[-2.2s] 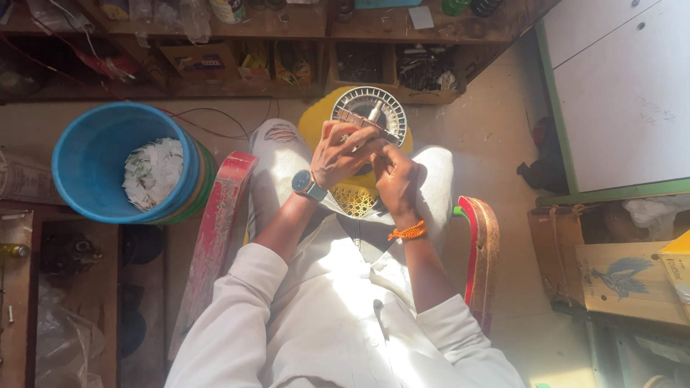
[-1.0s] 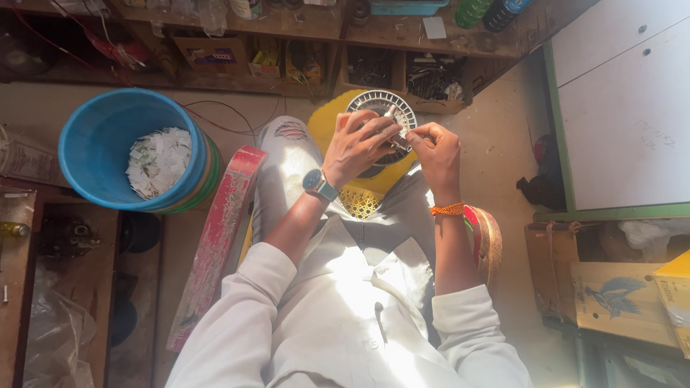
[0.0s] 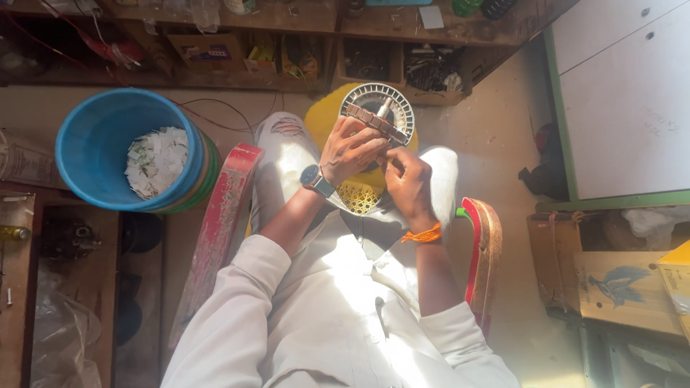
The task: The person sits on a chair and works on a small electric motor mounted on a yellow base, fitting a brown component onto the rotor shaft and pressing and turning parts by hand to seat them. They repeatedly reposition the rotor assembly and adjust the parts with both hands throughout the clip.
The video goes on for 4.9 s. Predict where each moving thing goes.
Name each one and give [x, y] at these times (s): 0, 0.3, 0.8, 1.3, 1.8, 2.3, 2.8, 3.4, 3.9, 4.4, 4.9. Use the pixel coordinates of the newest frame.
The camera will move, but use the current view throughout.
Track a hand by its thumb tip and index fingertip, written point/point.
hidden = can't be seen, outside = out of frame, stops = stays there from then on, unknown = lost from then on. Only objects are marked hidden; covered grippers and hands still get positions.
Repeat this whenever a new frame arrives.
left hand: [379, 153]/[383, 142] [378, 133]/[377, 133] [383, 130]/[379, 127] [392, 139]/[396, 122] [378, 150]/[390, 136] [378, 136]/[374, 136] [382, 137]/[380, 125] [386, 144]/[388, 124] [380, 145]/[395, 123] [380, 135]/[371, 136] [381, 134]/[377, 127]
right hand: [386, 161]/[386, 156] [396, 124]/[399, 119] [398, 114]/[399, 113] [402, 136]/[405, 136] [383, 151]/[388, 147] [391, 121]/[394, 118] [402, 121]/[402, 121] [398, 143]/[401, 142] [388, 149]/[387, 145] [394, 126]/[402, 124] [399, 114]/[401, 114]

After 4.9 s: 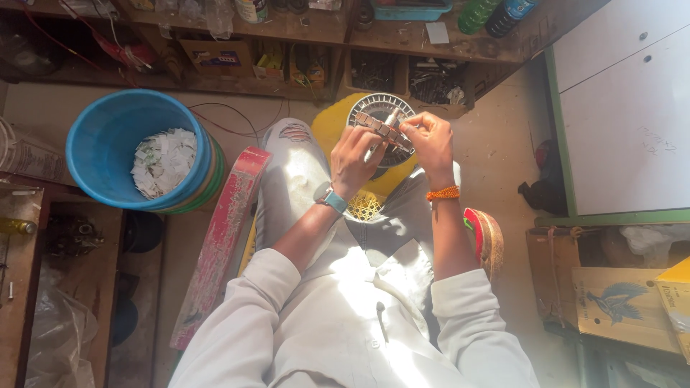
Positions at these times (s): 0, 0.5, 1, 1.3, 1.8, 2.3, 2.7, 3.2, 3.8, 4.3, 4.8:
left hand: [386, 144]/[383, 137] [395, 150]/[403, 133] [384, 163]/[395, 154] [384, 151]/[380, 149] [384, 142]/[380, 142] [398, 149]/[404, 129] [395, 150]/[401, 132] [388, 153]/[383, 148] [387, 142]/[384, 140] [400, 149]/[404, 131] [392, 152]/[401, 134]
right hand: [404, 126]/[406, 125] [407, 148]/[408, 149] [391, 161]/[391, 156] [393, 167]/[395, 160] [401, 123]/[403, 120] [412, 138]/[414, 139] [400, 153]/[403, 152] [395, 167]/[398, 163] [405, 119]/[408, 117] [417, 141]/[418, 141] [393, 154]/[397, 152]

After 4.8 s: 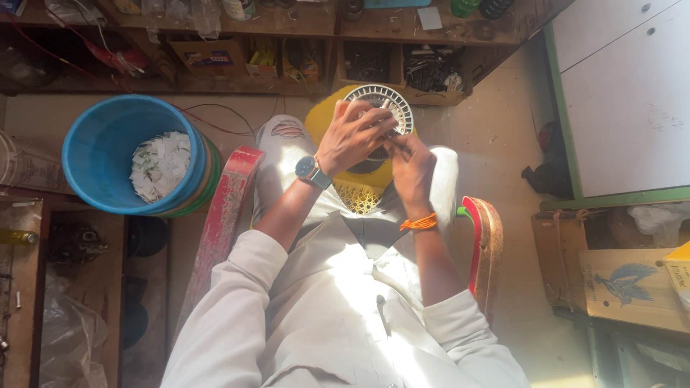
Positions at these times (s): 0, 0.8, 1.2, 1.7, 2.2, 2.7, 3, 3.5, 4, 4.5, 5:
left hand: [386, 143]/[393, 124] [382, 131]/[381, 131] [385, 133]/[381, 122] [392, 140]/[394, 124] [376, 154]/[381, 145] [380, 133]/[374, 130] [378, 133]/[372, 131] [391, 142]/[396, 121] [393, 134]/[394, 116] [387, 141]/[390, 123] [386, 146]/[392, 121]
right hand: [387, 144]/[391, 142] [391, 113]/[395, 111] [408, 121]/[409, 120] [402, 139]/[404, 138] [383, 163]/[383, 157] [394, 116]/[399, 115] [389, 113]/[393, 110] [415, 129]/[415, 129] [418, 98]/[417, 96] [405, 140]/[408, 140] [394, 146]/[397, 145]

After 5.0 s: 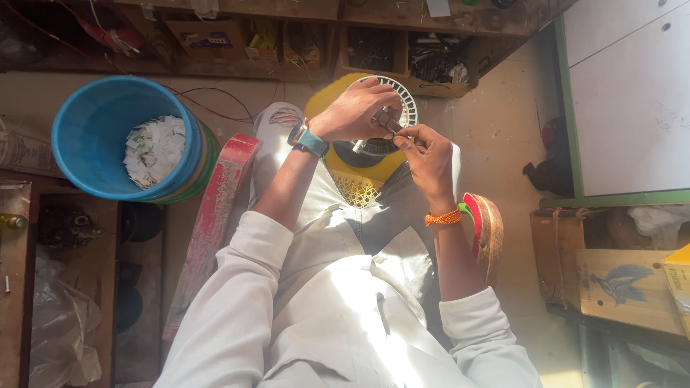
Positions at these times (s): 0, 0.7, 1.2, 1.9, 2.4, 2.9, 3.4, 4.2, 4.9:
left hand: [388, 137]/[395, 112] [384, 151]/[397, 141] [385, 126]/[380, 125] [390, 134]/[394, 119] [393, 136]/[400, 120] [394, 133]/[402, 114] [384, 132]/[377, 130] [391, 135]/[397, 113] [394, 134]/[399, 118]
right hand: [396, 138]/[399, 137] [385, 164]/[387, 158] [396, 102]/[401, 100] [417, 131]/[418, 132] [398, 144]/[397, 140] [396, 150]/[398, 144] [391, 141]/[393, 136] [419, 121]/[419, 120] [403, 136]/[404, 136]

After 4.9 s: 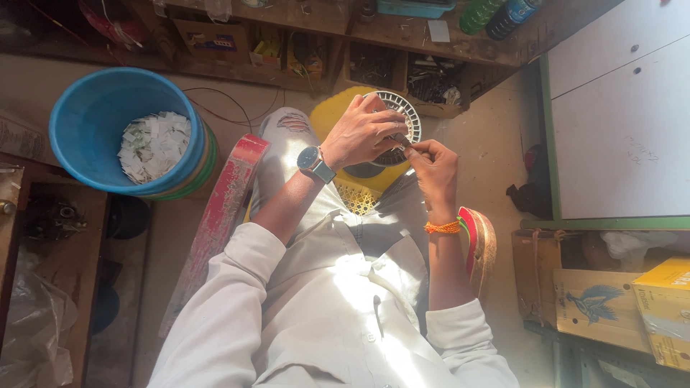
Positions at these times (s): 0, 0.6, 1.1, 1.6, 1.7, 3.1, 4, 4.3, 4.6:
left hand: [398, 148]/[404, 133] [383, 158]/[388, 150] [382, 138]/[380, 135] [390, 147]/[402, 127] [393, 146]/[408, 122] [385, 151]/[385, 144] [395, 148]/[407, 128] stops
right hand: [406, 151]/[407, 151] [383, 167]/[385, 164] [404, 118]/[406, 117] [419, 135]/[419, 135] [422, 140]/[423, 140] [387, 160]/[390, 156] [416, 141]/[416, 141] [401, 149]/[404, 150] [397, 150]/[400, 149]

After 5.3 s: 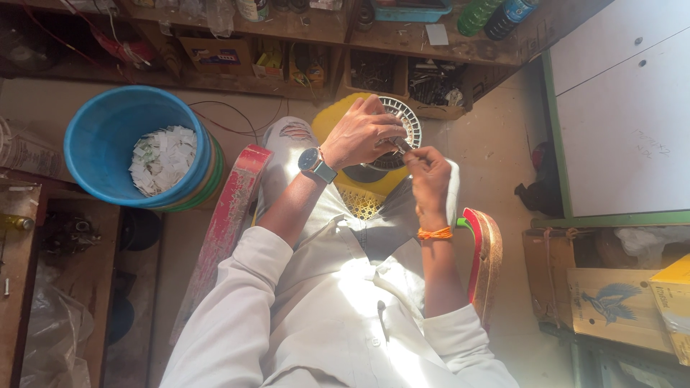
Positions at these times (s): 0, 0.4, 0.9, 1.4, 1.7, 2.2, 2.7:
left hand: [395, 153]/[404, 136] [393, 152]/[404, 135] [385, 149]/[378, 149] [385, 143]/[378, 144] [385, 144]/[379, 141] [396, 152]/[403, 129] [396, 154]/[401, 136]
right hand: [406, 156]/[407, 156] [395, 161]/[396, 155] [392, 158]/[393, 153] [398, 125]/[398, 125] [399, 119]/[398, 120] [408, 136]/[407, 136] [404, 149]/[405, 150]

